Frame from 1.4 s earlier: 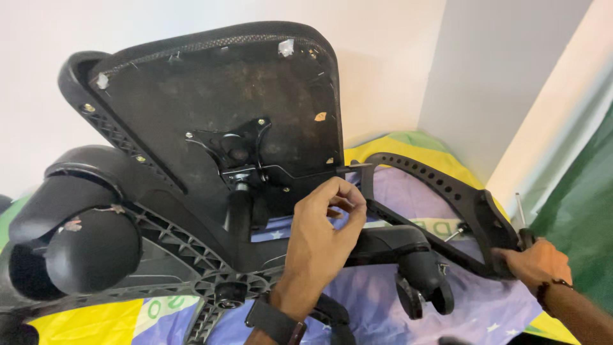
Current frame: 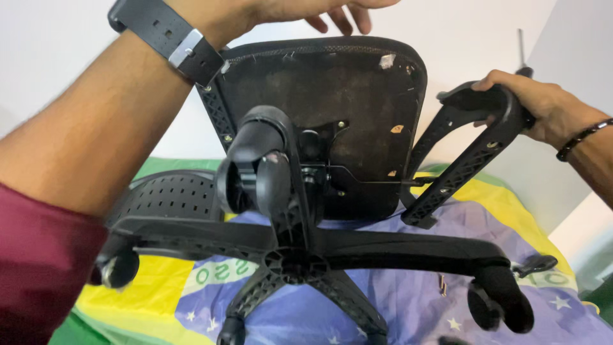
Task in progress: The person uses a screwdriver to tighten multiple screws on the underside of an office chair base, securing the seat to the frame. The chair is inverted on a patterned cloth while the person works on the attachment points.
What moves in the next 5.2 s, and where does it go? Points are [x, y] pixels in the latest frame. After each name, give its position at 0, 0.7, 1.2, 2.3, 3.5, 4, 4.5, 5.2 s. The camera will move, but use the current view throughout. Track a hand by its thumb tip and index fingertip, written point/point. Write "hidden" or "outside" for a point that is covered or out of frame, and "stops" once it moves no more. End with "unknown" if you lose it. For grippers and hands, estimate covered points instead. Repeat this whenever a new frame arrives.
black plastic chair armrest: [465, 153] [450, 120] [418, 118] [378, 110] [371, 106] stops
flathead screwdriver with black handle: [524, 73] [499, 13] [457, 17] [389, 14] [394, 18] [451, 174] [438, 249] [448, 251]
right hand: [473, 86]/[471, 100] [452, 59]/[477, 59] [411, 61]/[441, 58] [373, 17]/[396, 56] [384, 33]/[396, 51] [432, 191]/[438, 202] [433, 251]/[455, 251] [436, 267]/[456, 269]

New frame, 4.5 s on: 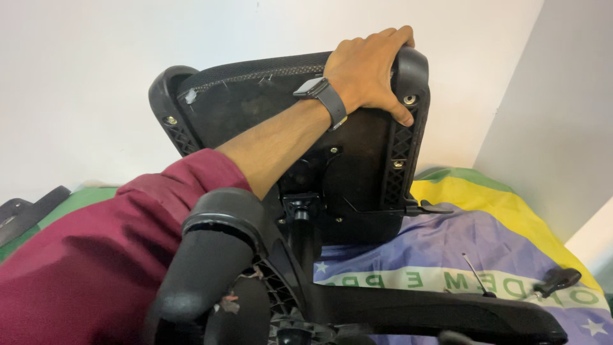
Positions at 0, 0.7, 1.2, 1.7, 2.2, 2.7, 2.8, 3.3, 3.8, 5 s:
black plastic chair armrest: [404, 131] [404, 132] [406, 133] [406, 132] [407, 133] [404, 136] [403, 138] [409, 132] [411, 131] [414, 141]
flathead screwdriver with black handle: [483, 286] [495, 288] [486, 287] [503, 218] [503, 69] [480, 65] [480, 59] [484, 76] [486, 57] [475, 73]
left hand: [406, 128]/[406, 51] [407, 128]/[404, 51] [410, 129]/[408, 51] [407, 128]/[404, 51] [408, 131]/[406, 54] [408, 134]/[405, 54] [404, 140]/[402, 56] [408, 138]/[406, 45] [404, 131]/[409, 41] [412, 133]/[407, 53]
right hand: [477, 288]/[504, 288] [482, 307]/[506, 309] [477, 296]/[498, 299] [467, 244]/[483, 247] [432, 107]/[466, 107] [408, 109]/[445, 108] [407, 103]/[443, 109] [413, 101]/[448, 118] [410, 95]/[446, 99] [421, 105]/[448, 116]

